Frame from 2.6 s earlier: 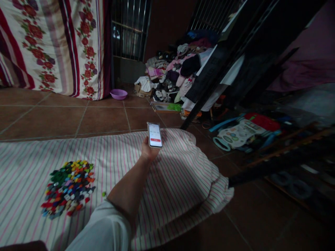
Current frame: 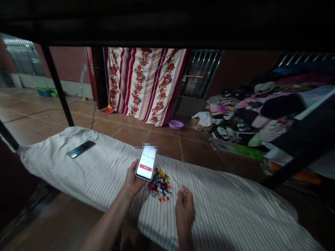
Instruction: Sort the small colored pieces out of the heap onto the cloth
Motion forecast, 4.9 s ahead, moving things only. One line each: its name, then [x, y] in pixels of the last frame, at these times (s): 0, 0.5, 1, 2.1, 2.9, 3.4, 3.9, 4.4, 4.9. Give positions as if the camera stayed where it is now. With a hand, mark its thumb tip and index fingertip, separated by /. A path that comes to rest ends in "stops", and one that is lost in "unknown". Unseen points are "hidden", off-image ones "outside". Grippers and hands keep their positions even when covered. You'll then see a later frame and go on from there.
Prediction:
smartphone with lit screen: [147, 162] [122, 156] [116, 154] [114, 154] stops
left hand: [140, 160]/[149, 159] [116, 156]/[124, 153] [110, 153]/[118, 152] [103, 155]/[112, 152] [91, 161]/[97, 159] [77, 157]/[72, 153] unknown
right hand: [181, 191]/[182, 187] [175, 187]/[178, 185] [175, 188]/[179, 186] [176, 190]/[178, 187] [175, 186]/[176, 183] stops

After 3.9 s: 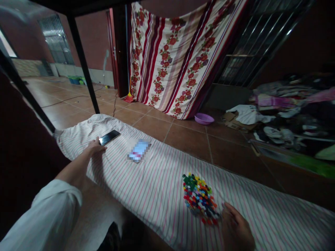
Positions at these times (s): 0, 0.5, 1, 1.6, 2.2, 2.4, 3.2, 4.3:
right hand: [225, 211]/[225, 205] [227, 212]/[227, 205] [226, 210]/[226, 205] [227, 209]/[227, 204] [234, 216]/[231, 206] [237, 218]/[236, 209] [228, 220]/[222, 211] [217, 207]/[209, 196]

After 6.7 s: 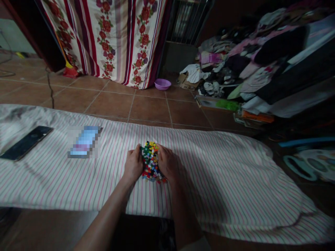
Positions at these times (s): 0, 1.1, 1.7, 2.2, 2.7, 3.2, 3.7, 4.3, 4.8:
right hand: [160, 153]/[155, 144] [161, 149]/[154, 143] [150, 153]/[142, 146] [153, 161]/[145, 156] [173, 175]/[163, 176] [162, 172]/[152, 170] [174, 164]/[167, 160] [162, 166]/[152, 162] [163, 163]/[157, 151]

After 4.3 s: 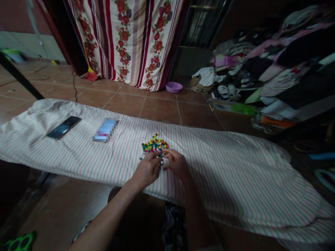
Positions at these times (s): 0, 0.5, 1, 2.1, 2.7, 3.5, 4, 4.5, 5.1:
left hand: [159, 164]/[164, 162] [148, 156]/[151, 154] [144, 154]/[147, 152] [150, 163]/[151, 169] [159, 166]/[163, 160] [144, 155]/[145, 150] [158, 175]/[166, 176] [155, 171]/[160, 173] [151, 160]/[155, 161]
right hand: [170, 155]/[161, 151] [171, 154]/[166, 143] [168, 145]/[159, 138] [179, 172]/[173, 173] [174, 162]/[164, 157] [175, 159]/[168, 148] [174, 171]/[168, 173] [180, 162]/[173, 161] [175, 156]/[170, 154]

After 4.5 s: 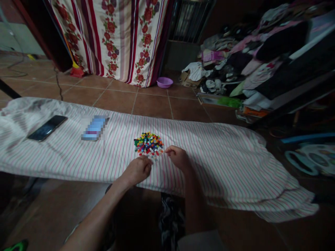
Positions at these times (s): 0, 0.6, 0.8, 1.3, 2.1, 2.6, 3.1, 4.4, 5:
left hand: [148, 164]/[153, 166] [143, 154]/[147, 155] [142, 152]/[146, 152] [141, 150]/[145, 149] [140, 150]/[146, 147] [141, 154]/[146, 149] unknown
right hand: [171, 153]/[164, 153] [167, 148]/[161, 147] [164, 148]/[159, 147] [163, 148]/[157, 146] [158, 151]/[148, 147] [159, 149]/[150, 145] [155, 147]/[148, 141] [163, 144]/[156, 140] [164, 144]/[159, 140]

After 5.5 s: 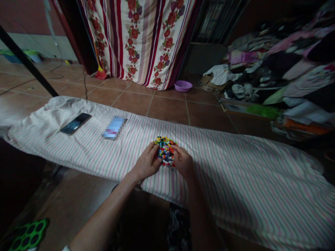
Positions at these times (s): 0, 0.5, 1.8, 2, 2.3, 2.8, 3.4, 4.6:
left hand: [160, 160]/[160, 145] [159, 158]/[161, 158] [131, 145]/[135, 145] [133, 149]/[136, 149] [150, 158]/[154, 155] [141, 153]/[143, 151] [149, 154]/[154, 151] [158, 150]/[159, 144]
right hand: [176, 152]/[169, 147] [182, 153]/[176, 148] [183, 155]/[179, 151] [183, 156]/[179, 155] [178, 156]/[174, 155] [181, 156]/[176, 155] [181, 153]/[175, 150] [172, 151]/[166, 142]

